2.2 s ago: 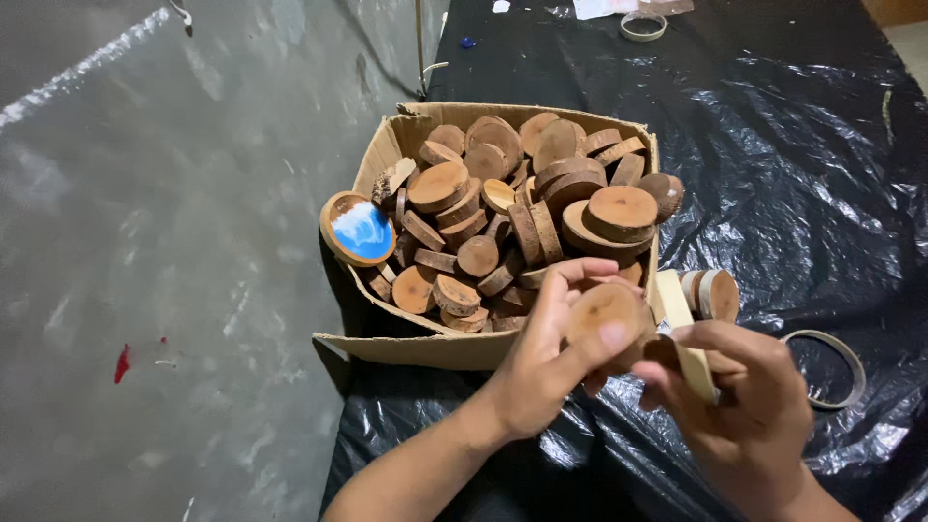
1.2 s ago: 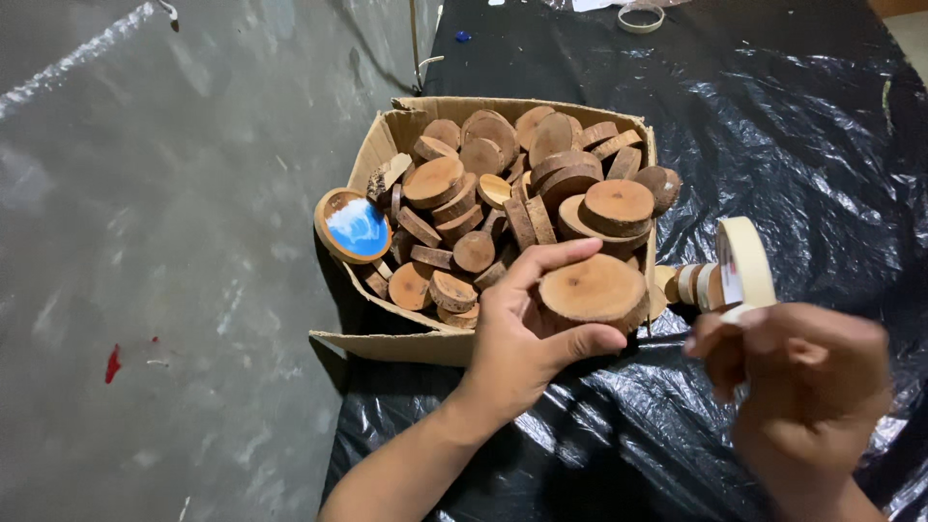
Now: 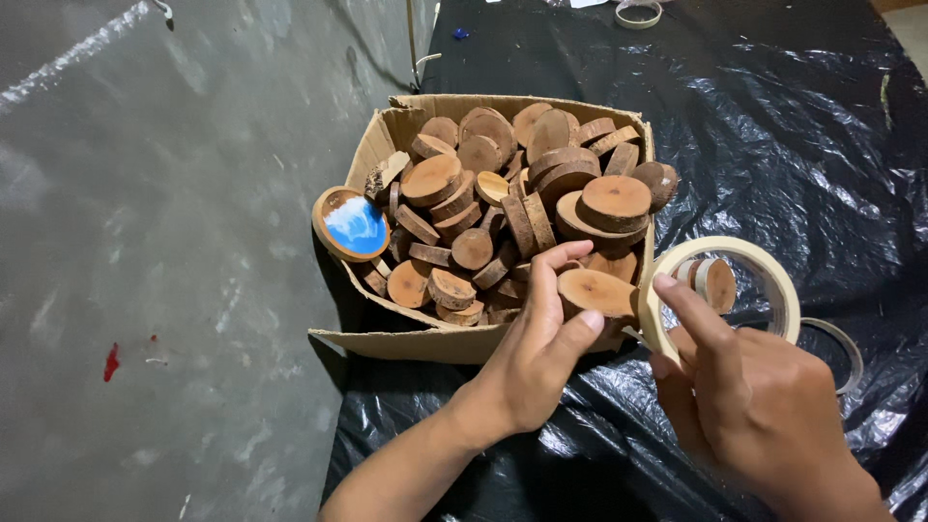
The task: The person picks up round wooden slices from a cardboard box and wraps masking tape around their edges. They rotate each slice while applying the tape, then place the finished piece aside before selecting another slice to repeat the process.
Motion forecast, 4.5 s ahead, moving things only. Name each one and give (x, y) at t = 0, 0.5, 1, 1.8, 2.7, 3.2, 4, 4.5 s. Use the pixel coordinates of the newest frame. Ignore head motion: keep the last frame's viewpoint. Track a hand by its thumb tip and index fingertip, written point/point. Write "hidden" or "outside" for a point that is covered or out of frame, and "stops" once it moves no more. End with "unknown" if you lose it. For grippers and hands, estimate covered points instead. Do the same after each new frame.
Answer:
round wooden slice: (599, 297) (614, 303) (636, 295) (615, 300) (634, 313) (635, 317) (626, 326) (628, 334)
roll of masking tape: (719, 302) (742, 285) (786, 265) (862, 255) (730, 311) (737, 316) (723, 340) (725, 341)
left hand: (594, 316)/(592, 250) (605, 328)/(614, 275) (606, 306)/(657, 265) (583, 309)/(658, 274) (646, 369)/(633, 258) (651, 371)/(628, 261) (657, 387)/(599, 278) (662, 396)/(599, 283)
right hand: (668, 357)/(671, 284) (690, 325)/(702, 285) (729, 329)/(765, 294) (788, 308)/(779, 336) (707, 338)/(706, 342) (710, 339)/(710, 334) (691, 357)/(694, 345) (684, 364)/(699, 352)

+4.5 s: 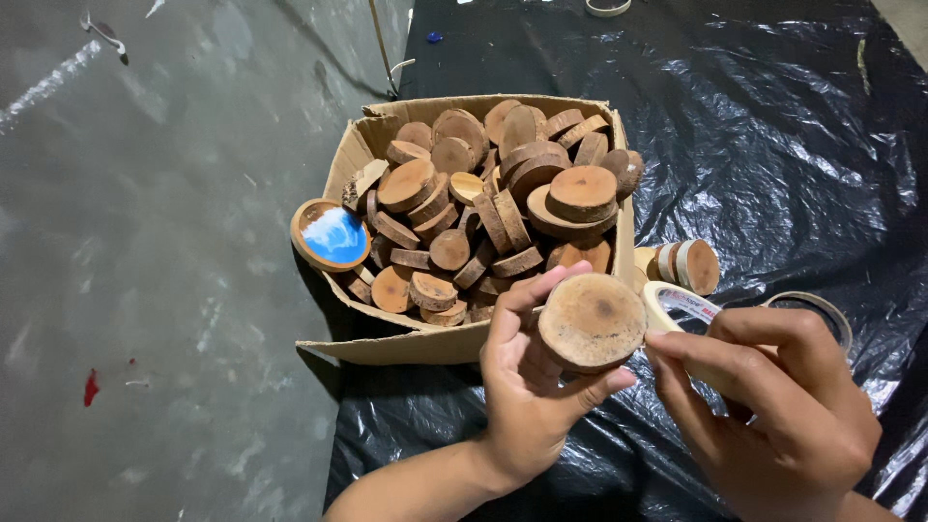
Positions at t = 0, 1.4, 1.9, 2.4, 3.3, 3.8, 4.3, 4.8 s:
round wooden slice: (592, 322) (589, 325) (525, 306) (552, 311) (564, 326) (564, 327) (544, 307) (548, 291)
roll of masking tape: (689, 322) (686, 364) (616, 369) (671, 291) (690, 300) (691, 304) (700, 292) (680, 288)
left hand: (625, 381)/(562, 274) (625, 375)/(569, 279) (559, 360)/(494, 271) (580, 355)/(528, 272) (581, 369)/(550, 276) (608, 387)/(555, 280) (574, 353)/(517, 275) (566, 330)/(532, 266)
right hand: (653, 347)/(664, 334) (633, 363)/(677, 335) (610, 406)/(612, 353) (636, 348)/(631, 280) (626, 341)/(648, 333) (635, 356)/(665, 343) (657, 344)/(651, 342) (639, 334)/(646, 325)

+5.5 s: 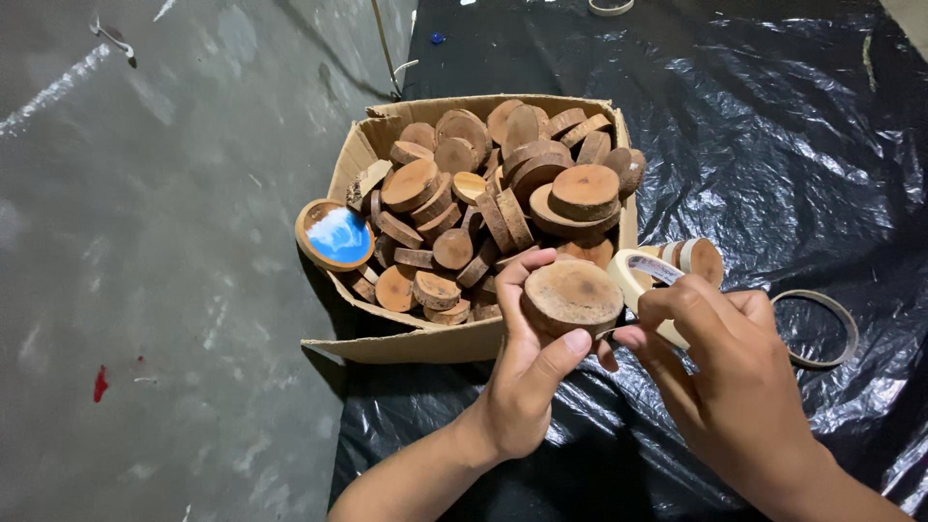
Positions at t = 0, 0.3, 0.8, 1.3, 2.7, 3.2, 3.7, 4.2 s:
round wooden slice: (571, 297) (576, 300) (573, 304) (575, 308) (563, 324) (568, 323) (574, 300) (553, 312)
roll of masking tape: (655, 294) (655, 295) (658, 298) (656, 300) (667, 274) (675, 274) (703, 270) (672, 296)
left hand: (581, 336)/(558, 264) (593, 349)/(561, 267) (604, 355)/(556, 269) (611, 360)/(560, 273) (579, 367)/(551, 281) (577, 363)/(561, 278) (615, 349)/(537, 243) (576, 357)/(535, 259)
right hand: (625, 340)/(647, 327) (626, 338)/(648, 332) (622, 346)/(649, 335) (622, 343)/(649, 340) (628, 324)/(627, 283) (648, 317)/(619, 283) (640, 318)/(618, 292) (625, 355)/(602, 297)

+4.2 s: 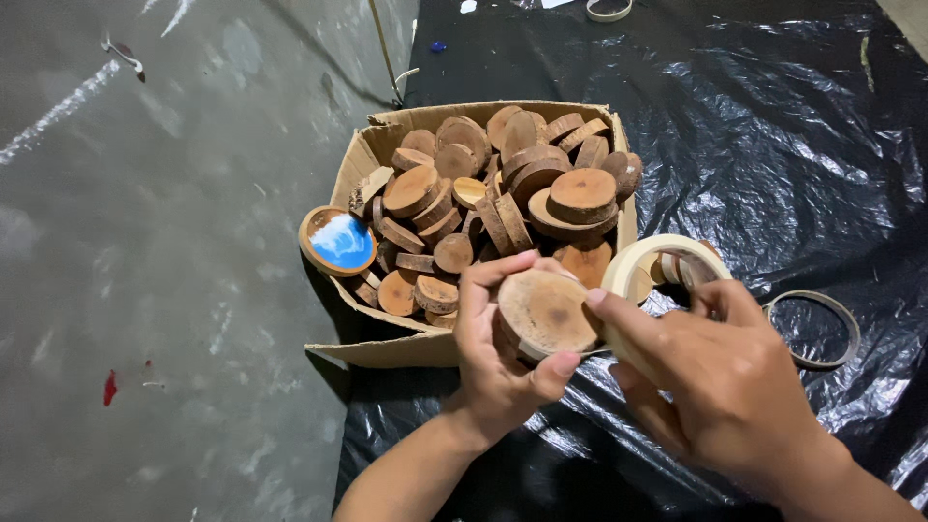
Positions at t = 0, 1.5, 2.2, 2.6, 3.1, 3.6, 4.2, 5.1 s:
round wooden slice: (548, 315) (574, 291) (574, 309) (573, 310) (580, 312) (580, 311) (567, 313) (582, 314)
roll of masking tape: (666, 297) (676, 299) (672, 301) (673, 300) (684, 298) (689, 307) (678, 301) (696, 291)
left hand: (570, 359)/(530, 263) (613, 330)/(559, 251) (594, 356)/(558, 265) (593, 351)/(559, 268) (595, 356)/(568, 272) (599, 358)/(564, 250) (591, 363)/(568, 261) (588, 357)/(584, 251)
right hand: (621, 357)/(596, 300) (615, 327)/(611, 284) (628, 348)/(617, 277) (624, 344)/(617, 271) (624, 345)/(627, 274) (613, 359)/(627, 279) (622, 351)/(628, 267) (633, 344)/(619, 289)

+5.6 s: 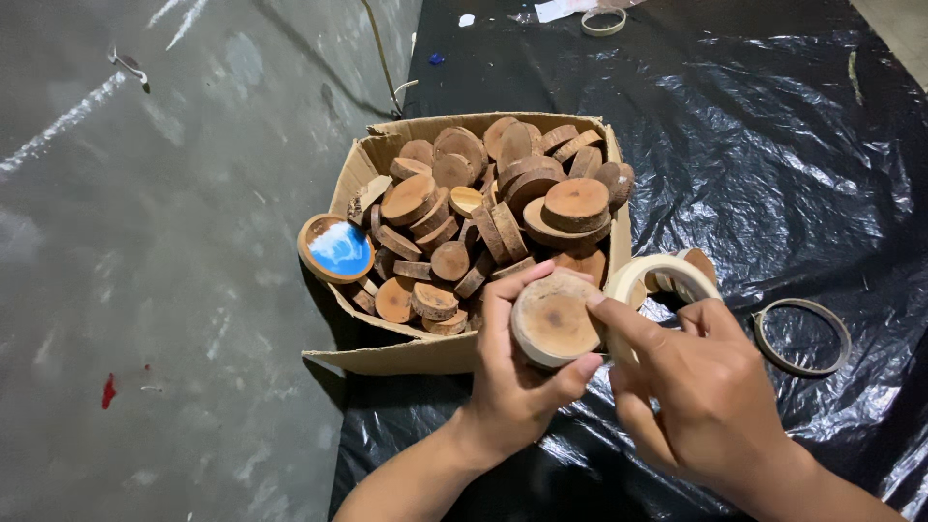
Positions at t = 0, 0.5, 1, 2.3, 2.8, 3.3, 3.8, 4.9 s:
right hand: (630, 371)/(599, 303) (614, 352)/(608, 274) (615, 345)/(613, 272) (599, 348)/(595, 297) (603, 362)/(598, 283) (622, 337)/(619, 263) (616, 346)/(604, 279) (623, 346)/(624, 285)

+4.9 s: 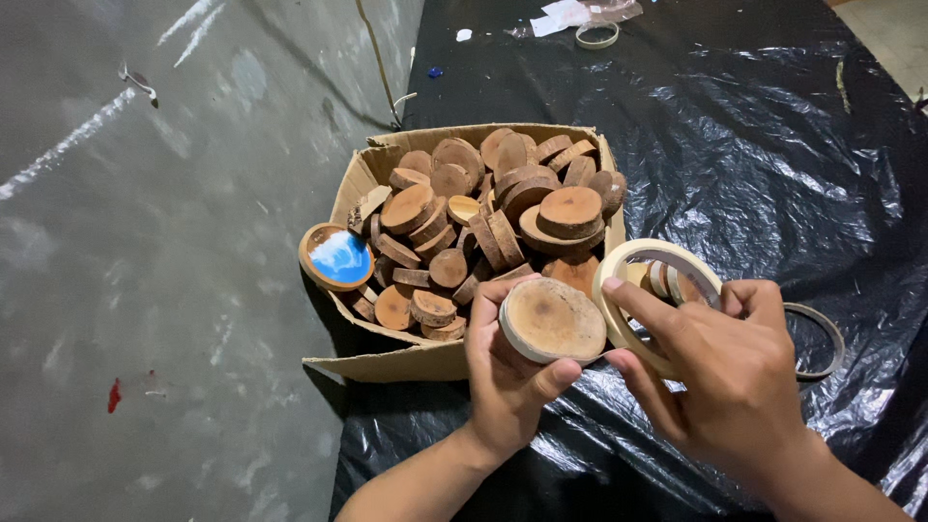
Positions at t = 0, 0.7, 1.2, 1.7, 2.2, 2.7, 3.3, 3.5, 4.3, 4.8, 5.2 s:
round wooden slice: (552, 320) (560, 330) (545, 337) (562, 344) (565, 325) (549, 329) (559, 338) (560, 342) (575, 340) (549, 334) (565, 345)
roll of masking tape: (660, 306) (674, 308) (676, 324) (672, 328) (669, 326) (651, 334) (664, 313) (665, 321) (683, 329) (666, 341) (679, 305)
left hand: (571, 370)/(532, 284) (575, 381)/(541, 294) (572, 388)/(517, 307) (581, 393)/(542, 314) (581, 375)/(547, 276) (592, 383)/(522, 283) (575, 396)/(541, 293) (574, 403)/(543, 296) (592, 408)/(549, 284) (588, 384)/(540, 282) (601, 397)/(560, 290)
right hand: (615, 349)/(616, 289) (624, 350)/(614, 341) (633, 368)/(629, 369) (627, 366)/(627, 366) (624, 361)/(616, 318) (621, 386)/(607, 337) (635, 364)/(605, 311) (630, 373)/(609, 311) (636, 370)/(628, 340) (620, 394)/(614, 332) (650, 355)/(618, 311)

